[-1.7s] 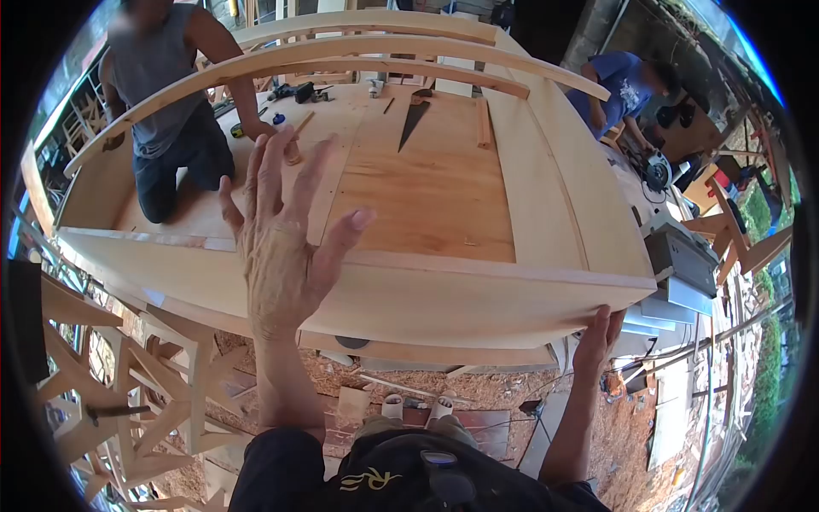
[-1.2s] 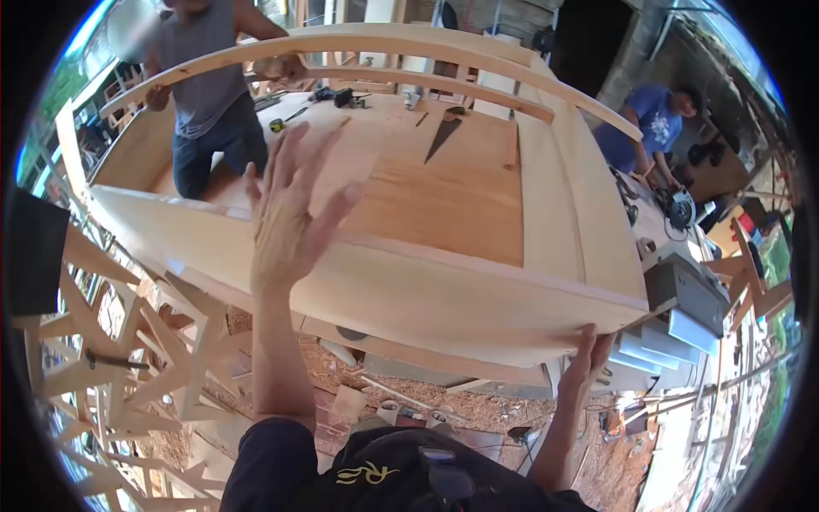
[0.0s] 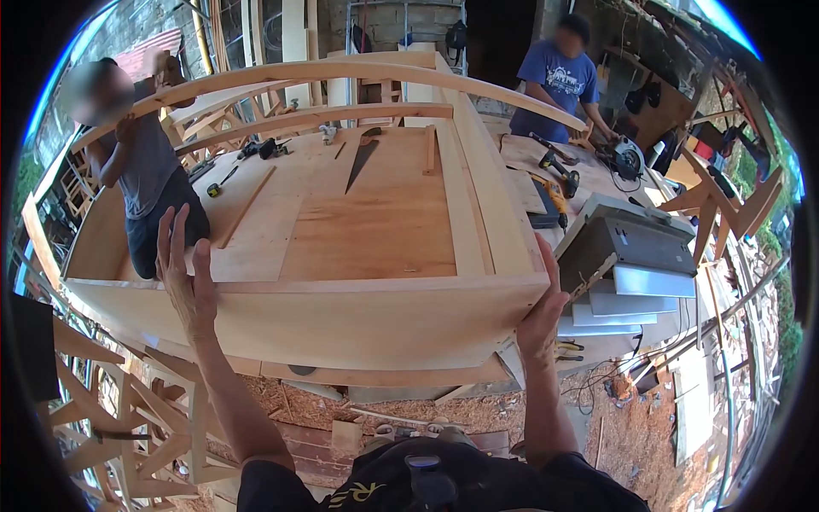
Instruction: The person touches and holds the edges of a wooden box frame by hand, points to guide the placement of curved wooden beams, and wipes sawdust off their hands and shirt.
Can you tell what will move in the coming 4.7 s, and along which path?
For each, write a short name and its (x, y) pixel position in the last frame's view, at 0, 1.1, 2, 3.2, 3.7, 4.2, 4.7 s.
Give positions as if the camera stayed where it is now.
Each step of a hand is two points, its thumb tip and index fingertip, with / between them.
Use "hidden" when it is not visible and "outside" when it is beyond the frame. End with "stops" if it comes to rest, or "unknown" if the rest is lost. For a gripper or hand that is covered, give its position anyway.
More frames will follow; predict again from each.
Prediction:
left hand: (200, 239)/(183, 209) (202, 293)/(178, 250) (208, 290)/(176, 255) outside (215, 510)/(223, 504) (327, 501)/(329, 485) outside
right hand: (566, 297)/(541, 234) (502, 305)/(538, 240) (525, 302)/(542, 251) (378, 463)/(366, 425) (331, 494)/(321, 480) outside/(247, 500) (399, 431)/(394, 432)

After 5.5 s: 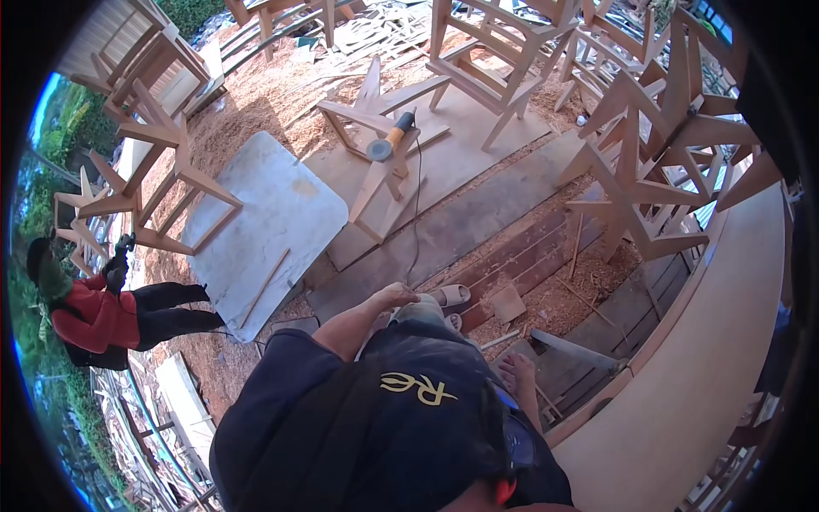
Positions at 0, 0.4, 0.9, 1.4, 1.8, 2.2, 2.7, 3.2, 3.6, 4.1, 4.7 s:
left hand: (420, 301)/(415, 301) (411, 308)/(407, 307) (514, 238)/(516, 234) (401, 55)/(456, 66) outside/(487, 18) (618, 60)/(598, 101) unknown
right hand: (513, 352)/(508, 355) (507, 348)/(501, 354) (589, 287)/(595, 290) (775, 240)/(790, 279) (747, 122)/(747, 138) (785, 187)/(779, 182) unknown

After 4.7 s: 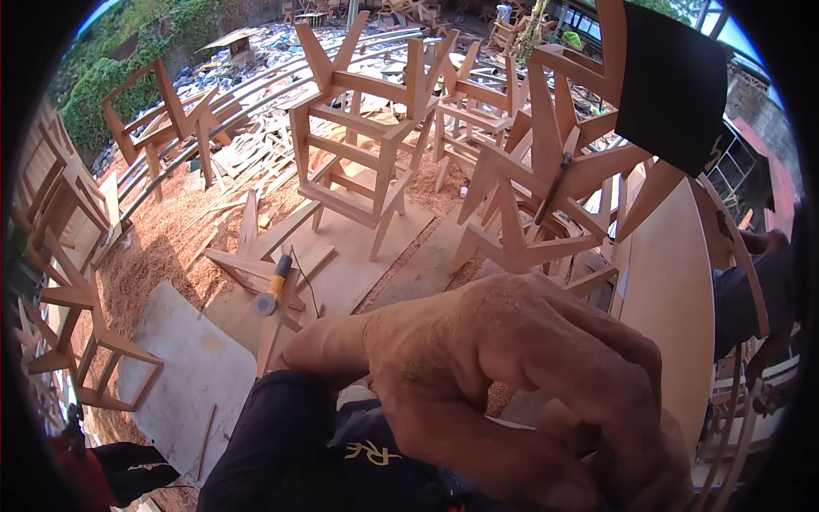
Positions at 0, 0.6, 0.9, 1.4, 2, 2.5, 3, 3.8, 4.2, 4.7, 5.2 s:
left hand: (605, 441)/(627, 411) (625, 420)/(630, 424) (606, 475)/(604, 497) outside outside (235, 345)/(329, 231) (223, 222)/(274, 143) (309, 216)/(310, 230) (284, 269)/(277, 249) (307, 298)/(309, 283) (443, 299)/(389, 303)
right hand: outside outside outside outside (639, 492)/(624, 496) (449, 289)/(421, 283) (320, 230)/(307, 231) (309, 218)/(299, 221) (295, 266)/(272, 281) (318, 282)/(314, 289) (359, 253)/(363, 255)

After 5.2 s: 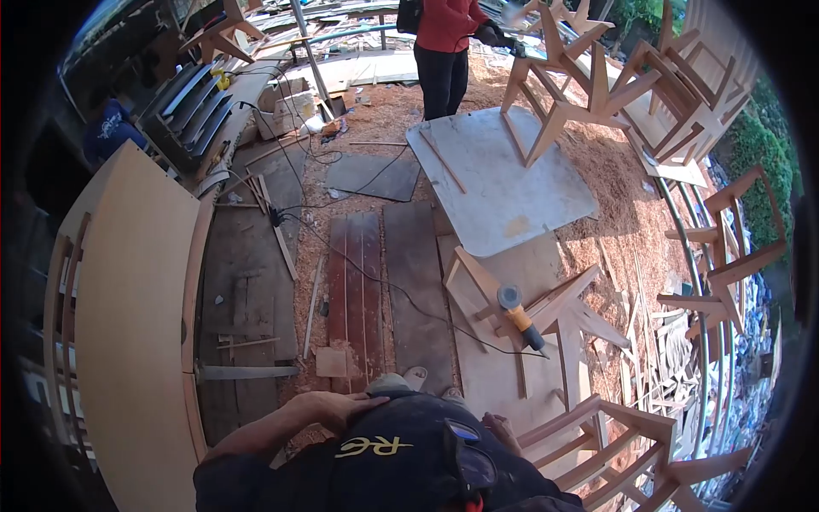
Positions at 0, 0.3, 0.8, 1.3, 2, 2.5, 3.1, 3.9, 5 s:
left hand: (349, 437)/(393, 399) (366, 453)/(409, 403) (367, 455)/(421, 411) (394, 446)/(430, 415) (369, 451)/(427, 413) (376, 438)/(435, 406) (390, 430)/(440, 404) (382, 432)/(434, 398) (371, 429)/(428, 401)
right hand: (484, 416)/(483, 418) (496, 391)/(492, 394) (495, 397)/(492, 400) (500, 403)/(497, 404) (499, 407)/(496, 409) (501, 414)/(496, 414) (497, 415)/(493, 417) stops

